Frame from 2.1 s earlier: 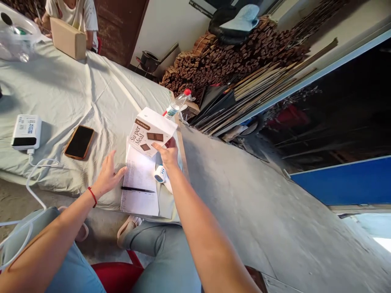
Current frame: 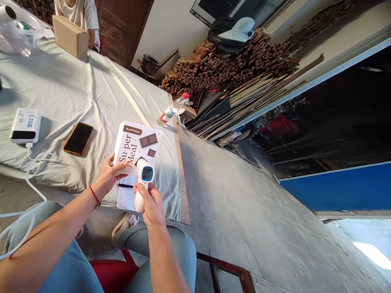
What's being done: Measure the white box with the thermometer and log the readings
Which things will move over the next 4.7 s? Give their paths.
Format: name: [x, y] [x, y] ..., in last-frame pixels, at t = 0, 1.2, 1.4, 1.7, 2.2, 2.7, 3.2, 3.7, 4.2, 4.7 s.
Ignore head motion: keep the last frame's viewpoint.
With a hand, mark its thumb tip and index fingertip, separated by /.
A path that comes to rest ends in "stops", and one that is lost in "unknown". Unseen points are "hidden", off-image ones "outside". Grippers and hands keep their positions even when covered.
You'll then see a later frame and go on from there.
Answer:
white Super Meal box: [137, 147] [144, 140] stops
white and blue infrared thermometer: [143, 182] [172, 184] stops
black pen: [127, 186] [127, 186] [138, 186] [162, 187] [162, 201] [154, 202] stops
right hand: [138, 183]/[136, 187] [154, 186]/[152, 182] [145, 189]/[142, 186] [157, 192]/[155, 191] [140, 193]/[140, 193] [134, 193]/[133, 196] stops

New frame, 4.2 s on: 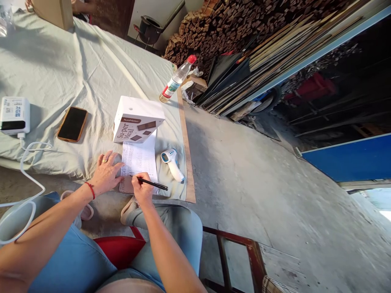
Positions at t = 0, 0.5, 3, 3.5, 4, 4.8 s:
white Super Meal box: [138, 120] [138, 120] [131, 119] [123, 104] [77, 97] [72, 104]
black pen: [152, 183] [151, 184] [150, 127] [156, 113] [151, 135] [148, 127]
white paper logbook: [139, 161] [139, 161] [139, 161] [139, 161] [136, 155] [135, 149]
right hand: [134, 176]/[134, 180] [135, 176]/[135, 180] [136, 124]/[144, 116] [138, 100]/[139, 103] [147, 132]/[153, 131] unknown

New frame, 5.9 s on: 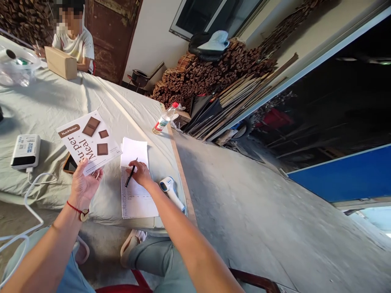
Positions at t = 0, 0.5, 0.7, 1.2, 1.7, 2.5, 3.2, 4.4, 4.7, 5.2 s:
white Super Meal box: [90, 143] [87, 144] [86, 143] [88, 143] [94, 136] [113, 142] [91, 142] [127, 153] [127, 154] [120, 151]
white and blue infrared thermometer: [171, 193] [171, 193] [171, 193] [171, 193] [171, 193] [172, 188] [167, 187] [139, 193] [137, 193] [157, 199]
black pen: [131, 173] [122, 174] [122, 177] [118, 167] [108, 170] [105, 175] [102, 179] hidden hidden hidden
left hand: [89, 160]/[88, 157] [86, 160]/[85, 158] [85, 160]/[85, 157] [86, 161]/[86, 158] [92, 157]/[91, 152] [112, 159]/[110, 156] [94, 159]/[90, 156] [118, 170]/[116, 165] [118, 170]/[114, 165] [115, 168]/[109, 160]
right hand: [126, 170]/[127, 167] [127, 175]/[123, 168] [128, 172]/[124, 169] [117, 164]/[118, 160] [107, 172]/[105, 169] [166, 194]/[171, 189] [161, 191]/[163, 187] [134, 189]/[130, 188] [132, 190]/[130, 192] [149, 201]/[145, 199]

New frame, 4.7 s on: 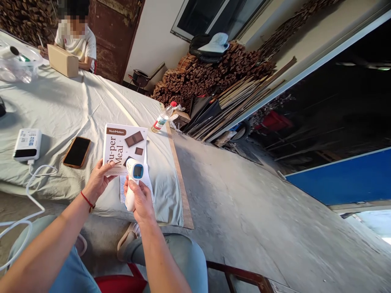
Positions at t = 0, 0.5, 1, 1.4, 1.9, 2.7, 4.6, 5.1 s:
white Super Meal box: [125, 148] [118, 145] [122, 137] [143, 131] [141, 135] [137, 139] hidden [132, 136]
white and blue infrared thermometer: [133, 181] [150, 189] [170, 187] [173, 189] stops
clear plastic bottle with red cap: [163, 118] [163, 118] [163, 118] [163, 118] [163, 118] [163, 118] outside outside
left hand: [116, 163]/[113, 159] [114, 160]/[108, 154] [120, 155]/[111, 145] [137, 146]/[127, 133] [127, 147]/[117, 135] [124, 145]/[126, 142] unknown
right hand: [129, 181]/[127, 184] [144, 191]/[141, 191] [167, 193]/[170, 188] [176, 179]/[179, 173] [166, 155]/[163, 153] [141, 153]/[143, 146] outside outside

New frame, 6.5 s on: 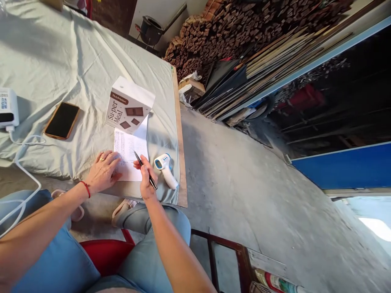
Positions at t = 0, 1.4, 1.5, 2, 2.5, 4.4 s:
white and blue infrared thermometer: [166, 170] [166, 170] [166, 170] [166, 170] [166, 170] [143, 135]
black pen: [145, 170] [139, 156] [125, 153] [109, 162] [104, 162] [104, 162]
left hand: [119, 173]/[120, 161] [116, 127]/[109, 116] [114, 125]/[108, 116] [119, 129]/[109, 113] [123, 123]/[114, 114] unknown
right hand: [144, 166]/[139, 159] [136, 152]/[134, 147] [130, 152]/[127, 147] [121, 157]/[117, 152] [151, 162]/[159, 147] [143, 133]/[130, 140]

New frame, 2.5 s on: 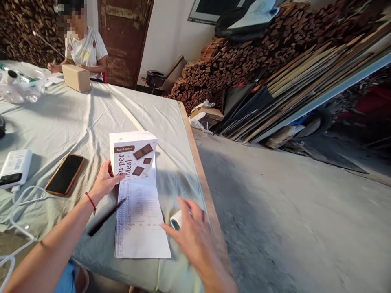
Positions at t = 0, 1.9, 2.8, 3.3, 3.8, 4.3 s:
white Super Meal box: [133, 155] hidden [143, 159] stops
white and blue infrared thermometer: [178, 220] [147, 195] [182, 212] stops
black pen: [107, 217] [107, 217] [104, 218] [187, 246] [171, 260] [166, 259]
right hand: [165, 222]/[174, 200] [146, 193]/[134, 196] [127, 216]/[120, 209] [151, 225]/[155, 228] [141, 235]/[141, 239] [139, 235]/[140, 241]

